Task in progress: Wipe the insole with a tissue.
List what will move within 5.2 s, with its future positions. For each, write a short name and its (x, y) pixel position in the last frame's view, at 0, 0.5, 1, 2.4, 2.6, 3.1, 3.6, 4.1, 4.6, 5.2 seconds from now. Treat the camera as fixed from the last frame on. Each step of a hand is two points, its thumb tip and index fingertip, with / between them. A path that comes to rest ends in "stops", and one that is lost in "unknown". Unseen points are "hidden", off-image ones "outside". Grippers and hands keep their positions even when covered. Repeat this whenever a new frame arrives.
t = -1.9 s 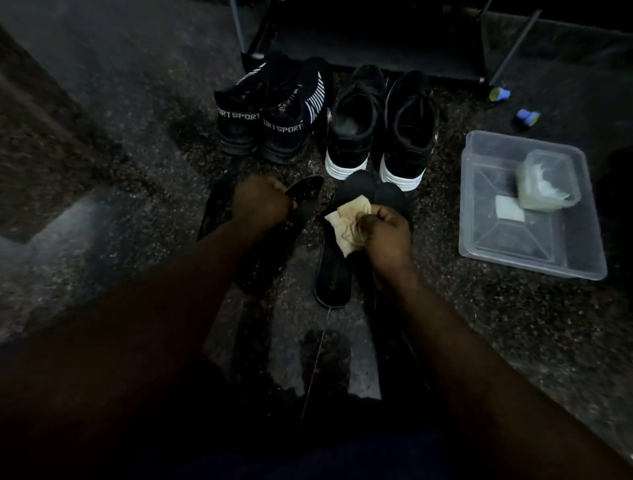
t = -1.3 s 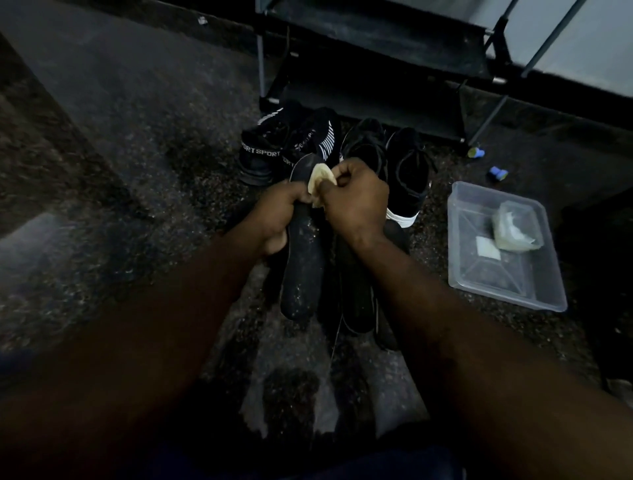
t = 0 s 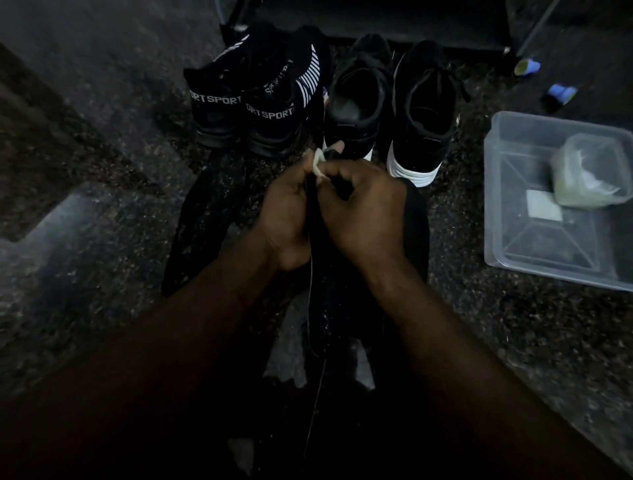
black insole: (324, 257) (331, 257) (328, 251) (333, 263) (336, 259) (334, 257) (334, 257) (337, 250) (331, 249) (336, 240)
crumpled off-white tissue: (318, 163) (357, 145) (343, 144) (352, 165) (373, 156) (367, 155) (351, 159) (374, 152) (352, 147) (365, 146)
left hand: (315, 154)/(346, 154) (337, 153)/(365, 167) (344, 151)/(364, 169) (351, 216)/(380, 178) (354, 216)/(381, 174) (351, 211)/(377, 173) (355, 197)/(378, 181) (355, 213)/(377, 161) (344, 200)/(361, 161) (347, 198)/(366, 155)
right hand: (323, 175)/(316, 161) (361, 162)/(354, 144) (345, 164)/(337, 163) (359, 174)/(360, 172) (379, 164)/(377, 166) (377, 167)/(372, 166) (360, 174)/(354, 170) (384, 166)/(379, 152) (363, 168)/(356, 152) (375, 164)/(369, 146)

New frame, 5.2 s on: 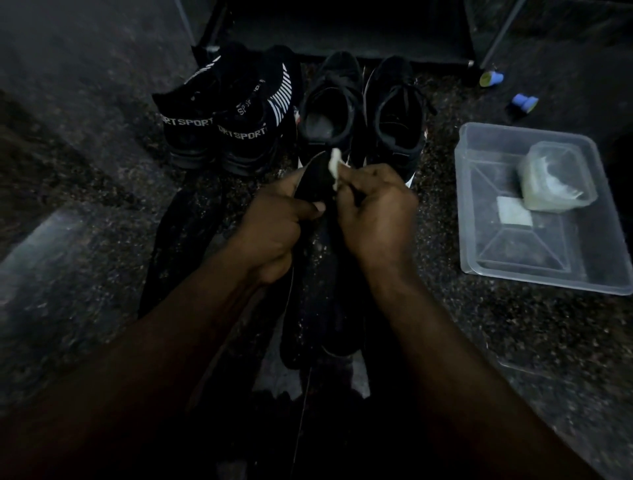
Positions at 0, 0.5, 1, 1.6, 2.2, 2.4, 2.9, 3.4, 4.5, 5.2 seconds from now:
black insole: (313, 257) (306, 261) (303, 258) (308, 256) (305, 251) (302, 248) (301, 256) (304, 275) (299, 257) (299, 252)
crumpled off-white tissue: (335, 164) (320, 164) (311, 175) (326, 178) (313, 184) (295, 192) (296, 195) (315, 176) (362, 191) (337, 205)
left hand: (321, 215)/(337, 173) (319, 216)/(338, 178) (313, 214)/(330, 179) (299, 171)/(321, 175) (283, 164)/(311, 181) (282, 156)/(311, 181) (289, 170)/(314, 188) (315, 188)/(332, 184) (287, 171)/(308, 175) (292, 167)/(321, 189)
right hand: (346, 181)/(339, 164) (334, 185)/(320, 166) (326, 199)/(311, 178) (336, 202)/(325, 179) (324, 202)/(311, 181) (307, 208)/(292, 186) (302, 214)/(286, 196) (319, 199)/(308, 175) (368, 182)/(382, 150) (329, 201)/(337, 202)

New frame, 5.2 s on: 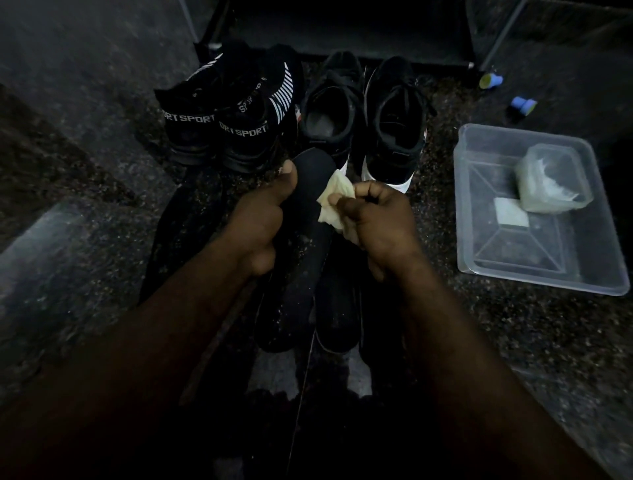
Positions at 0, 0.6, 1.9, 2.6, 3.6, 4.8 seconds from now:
black insole: (299, 249) (313, 232) (305, 266) (328, 250) (322, 250) (300, 227)
crumpled off-white tissue: (336, 203) (332, 192) (300, 180) (343, 195) (330, 194) (312, 194)
left hand: (292, 165)/(321, 187) (302, 179)/(336, 191) (282, 169)/(324, 191) (300, 175)/(337, 185) (303, 179)/(335, 196) (266, 153)/(317, 174)
right hand: (329, 199)/(336, 200) (338, 173)/(340, 180) (302, 200)/(293, 187) (350, 198)/(346, 179) (334, 201)/(325, 197) (321, 202)/(310, 200)

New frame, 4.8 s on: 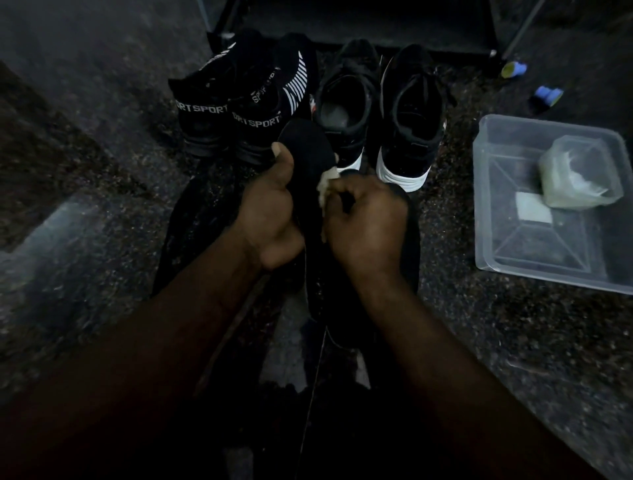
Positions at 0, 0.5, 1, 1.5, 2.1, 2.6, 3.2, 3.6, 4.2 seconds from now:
black insole: (314, 220) (317, 226) (330, 241) (335, 258) (325, 261) (320, 234) (314, 223) (320, 206) (308, 195)
crumpled off-white tissue: (326, 186) (330, 189) (337, 185) (365, 178) (341, 173) (373, 187) (347, 201) (350, 182) (309, 203)
left hand: (280, 144)/(332, 166) (287, 149)/(339, 169) (323, 170)/(349, 180) (340, 225)/(357, 165) (332, 215)/(360, 190) (316, 191)/(329, 156) (323, 174)/(338, 176) (313, 160)/(358, 181) (297, 160)/(341, 189)
right hand: (335, 195)/(325, 192) (341, 190)/(333, 191) (346, 180)/(340, 175) (377, 163)/(370, 161) (354, 168)/(348, 168) (386, 172)/(386, 157) (350, 193)/(353, 184) (349, 178)/(356, 165) (320, 205)/(310, 198)

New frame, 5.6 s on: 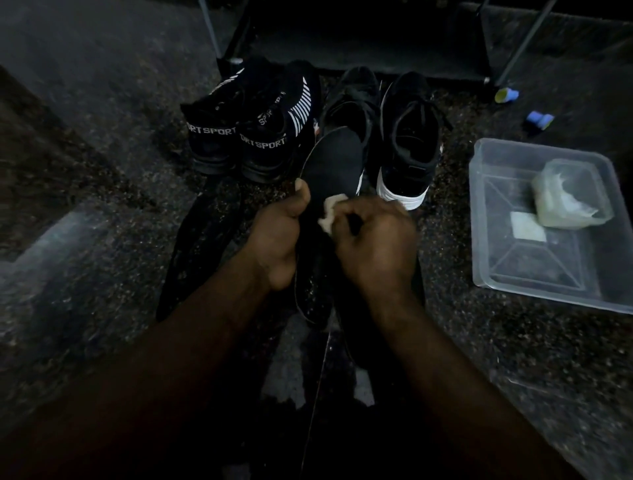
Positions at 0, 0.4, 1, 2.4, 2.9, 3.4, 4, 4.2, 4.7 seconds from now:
black insole: (316, 223) (323, 234) (326, 249) (316, 216) (322, 199) (320, 194) (302, 202) (319, 185) (307, 187)
crumpled off-white tissue: (330, 212) (331, 207) (348, 201) (329, 212) (304, 226) (296, 225) (318, 236) (331, 216) (297, 256)
left hand: (304, 183)/(345, 209) (319, 194)/(339, 201) (328, 208)/(344, 209) (309, 179)/(320, 178) (305, 181)/(316, 182) (310, 177)/(324, 184) (283, 169)/(312, 172) (312, 176)/(356, 200) (283, 170)/(338, 189)
right hand: (339, 217)/(334, 215) (342, 207)/(337, 209) (361, 194)/(358, 196) (340, 210)/(337, 208) (308, 226)/(309, 224) (297, 228)/(299, 228) (322, 229)/(323, 226) (334, 209)/(338, 206) (302, 247)/(298, 245)

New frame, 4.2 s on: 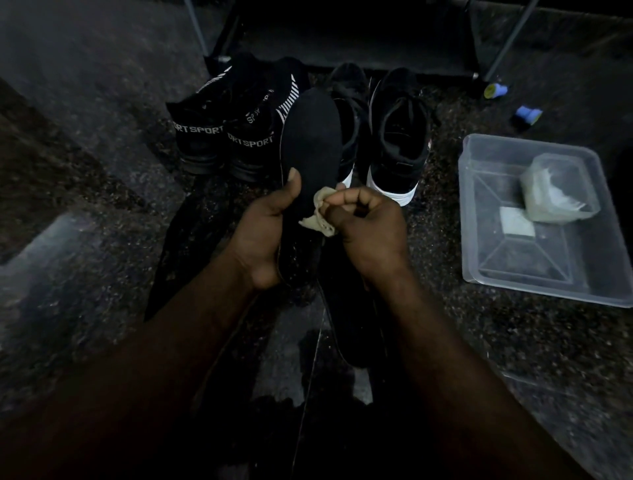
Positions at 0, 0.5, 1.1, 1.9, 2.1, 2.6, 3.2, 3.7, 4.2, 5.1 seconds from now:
black insole: (307, 183) (295, 185) (318, 183) (308, 182) (315, 179) (316, 186) (323, 192) (316, 183) (304, 178) (330, 214)
crumpled off-white tissue: (319, 214) (285, 255) (297, 225) (343, 195) (313, 215) (326, 191) (340, 198) (331, 207) (300, 221) (339, 194)
left hand: (299, 174)/(344, 197) (270, 168)/(327, 187) (300, 181)/(342, 206) (291, 168)/(325, 186) (304, 177)/(334, 196) (304, 177)/(344, 200) (310, 182)/(347, 202) (298, 174)/(338, 195) (283, 163)/(323, 186) (325, 209)/(344, 200)
right hand: (322, 207)/(326, 204) (290, 246)/(285, 243) (302, 222)/(300, 215) (356, 193)/(356, 193) (326, 205)/(325, 205) (336, 190)/(331, 182) (348, 192)/(350, 191) (332, 201)/(340, 204) (305, 213)/(311, 213) (347, 184)/(346, 180)

